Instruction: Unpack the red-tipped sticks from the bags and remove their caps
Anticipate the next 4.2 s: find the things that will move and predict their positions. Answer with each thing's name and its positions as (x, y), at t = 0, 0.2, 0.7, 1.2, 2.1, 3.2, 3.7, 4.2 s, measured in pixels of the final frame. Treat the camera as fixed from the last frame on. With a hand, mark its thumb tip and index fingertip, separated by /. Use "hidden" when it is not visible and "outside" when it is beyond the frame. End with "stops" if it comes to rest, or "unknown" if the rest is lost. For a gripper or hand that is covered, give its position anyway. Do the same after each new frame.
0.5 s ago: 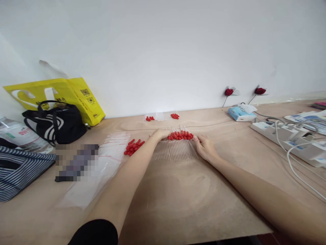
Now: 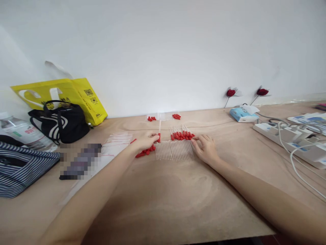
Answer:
red cap: (159, 138) (158, 150) (166, 160) (167, 164) (128, 143) hidden hidden hidden
clear stick: (160, 125) (171, 142) (174, 158) (179, 154) (186, 148) hidden hidden hidden
red cap: hidden hidden hidden hidden hidden hidden (169, 134) (163, 154)
clear stick: hidden hidden hidden hidden hidden hidden (172, 128) (174, 150)
left hand: (159, 137)/(159, 140) (158, 152)/(159, 153) (165, 163)/(167, 160) (163, 163)/(168, 164) (129, 144)/(127, 142) (179, 138)/(176, 135) (169, 136)/(170, 135) (157, 157)/(160, 155)
right hand: (193, 142)/(192, 141) (182, 154)/(180, 142) (176, 160)/(167, 160) (176, 163)/(169, 165) (189, 147)/(184, 146) (195, 140)/(192, 143) (196, 142)/(193, 142) (180, 154)/(178, 144)

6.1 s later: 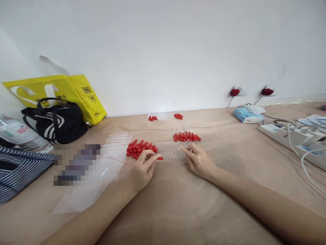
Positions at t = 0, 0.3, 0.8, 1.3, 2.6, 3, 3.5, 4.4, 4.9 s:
red cap: (160, 159) (145, 140) (136, 142) hidden hidden hidden hidden hidden hidden
red cap: hidden hidden hidden hidden (169, 162) (171, 166) (172, 168) (129, 141) hidden
left hand: (156, 160)/(162, 156) (144, 144)/(145, 139) (145, 140)/(141, 140) (176, 136)/(171, 138) (169, 164)/(171, 157) (168, 166)/(172, 166) (167, 167)/(172, 170) (132, 141)/(131, 135) (128, 138)/(129, 136)
right hand: (189, 156)/(180, 149) (188, 151)/(180, 147) (184, 145)/(183, 147) (206, 137)/(204, 138) (181, 161)/(172, 159) (180, 165)/(173, 166) (182, 167)/(175, 168) (191, 148)/(185, 146) (186, 148)/(183, 149)

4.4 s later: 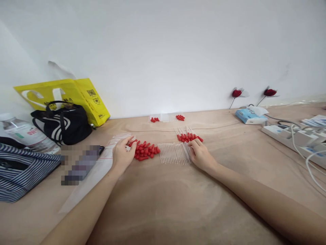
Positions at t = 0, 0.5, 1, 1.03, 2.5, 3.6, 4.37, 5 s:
red cap: hidden hidden (190, 136) (190, 136) (172, 163) (138, 142) hidden hidden
red cap: hidden hidden hidden hidden hidden hidden (194, 138) (186, 138)
left hand: (135, 143)/(134, 136) (132, 139)/(132, 137) (161, 161)/(164, 161) (161, 161)/(164, 162) (173, 165)/(174, 161) (141, 144)/(138, 138) (162, 160)/(162, 159) (164, 157)/(168, 156)
right hand: (193, 149)/(187, 147) (189, 149)/(185, 150) (187, 137)/(188, 137) (187, 137)/(187, 137) (180, 163)/(172, 161) (193, 149)/(189, 149) (189, 137)/(189, 139) (181, 144)/(182, 145)

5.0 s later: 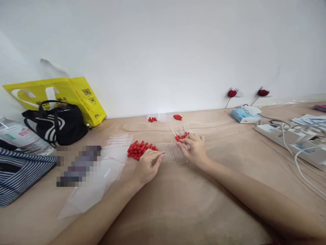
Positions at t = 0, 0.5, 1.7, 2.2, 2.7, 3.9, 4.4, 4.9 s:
red cap: (183, 137) (163, 160) (160, 156) (133, 143) hidden hidden hidden hidden
red cap: hidden hidden hidden hidden hidden (187, 138) (178, 161) (176, 165)
left hand: (162, 156)/(166, 155) (166, 161)/(167, 160) (157, 157)/(162, 154) (135, 143)/(132, 139) (130, 140)/(131, 140) (161, 157)/(165, 153) (166, 162)/(166, 163) (166, 165)/(166, 166)
right hand: (178, 143)/(179, 144) (177, 163)/(173, 156) (195, 150)/(188, 147) (195, 147)/(191, 146) (194, 143)/(191, 144) (187, 139)/(186, 139) (180, 166)/(177, 160) (178, 166)/(178, 166)

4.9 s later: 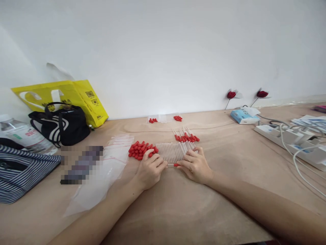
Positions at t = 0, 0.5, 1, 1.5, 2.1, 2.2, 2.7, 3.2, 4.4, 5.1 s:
red cap: (176, 165) (189, 149) (201, 144) (198, 146) hidden hidden hidden hidden hidden hidden
clear stick: (170, 165) (169, 151) (173, 147) hidden hidden hidden hidden hidden hidden hidden
red cap: hidden hidden hidden (201, 137) (186, 147) (182, 154) (176, 161) (182, 160) hidden hidden
clear stick: hidden hidden hidden hidden (173, 145) (172, 157) (171, 161) (172, 161) (168, 148) hidden
red cap: hidden hidden hidden hidden hidden hidden hidden hidden (194, 136) (181, 160)
left hand: (166, 164)/(166, 166) (164, 154)/(166, 156) (173, 148)/(174, 145) (167, 153)/(168, 150) (165, 157)/(168, 149) (167, 158)/(170, 152) (170, 162)/(170, 162) (166, 161)/(166, 162) (167, 145)/(167, 142) (172, 163)/(174, 162)
right hand: (178, 165)/(178, 165) (188, 150)/(186, 149) (196, 142)/(198, 145) (196, 138)/(197, 139) (190, 148)/(187, 148) (186, 154)/(183, 155) (178, 161)/(176, 160) (188, 157)/(185, 158) (193, 134)/(195, 138) (182, 162)/(181, 161)

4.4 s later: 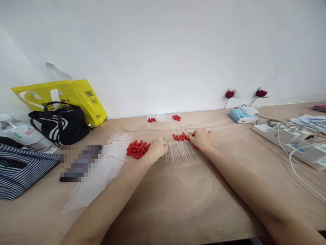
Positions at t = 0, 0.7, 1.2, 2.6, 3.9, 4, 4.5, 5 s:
red cap: (192, 135) (178, 160) (176, 163) hidden hidden hidden hidden hidden
clear stick: hidden (171, 161) (170, 164) (165, 147) hidden hidden hidden hidden
red cap: hidden hidden hidden (191, 138) (175, 166) (175, 166) (176, 166) (199, 137)
clear stick: hidden hidden hidden (186, 133) (170, 167) (170, 167) (170, 167) (161, 150)
left hand: (165, 144)/(164, 141) (169, 163)/(171, 161) (169, 164)/(168, 164) (161, 145)/(163, 141) (168, 166)/(167, 169) (168, 166)/(167, 169) (168, 166)/(167, 169) (160, 147)/(163, 149)
right hand: (190, 134)/(192, 138) (179, 161)/(178, 160) (177, 165)/(176, 164) (190, 136)/(193, 139) (178, 165)/(177, 166) (179, 166)/(177, 166) (181, 167)/(179, 168) (198, 139)/(197, 140)

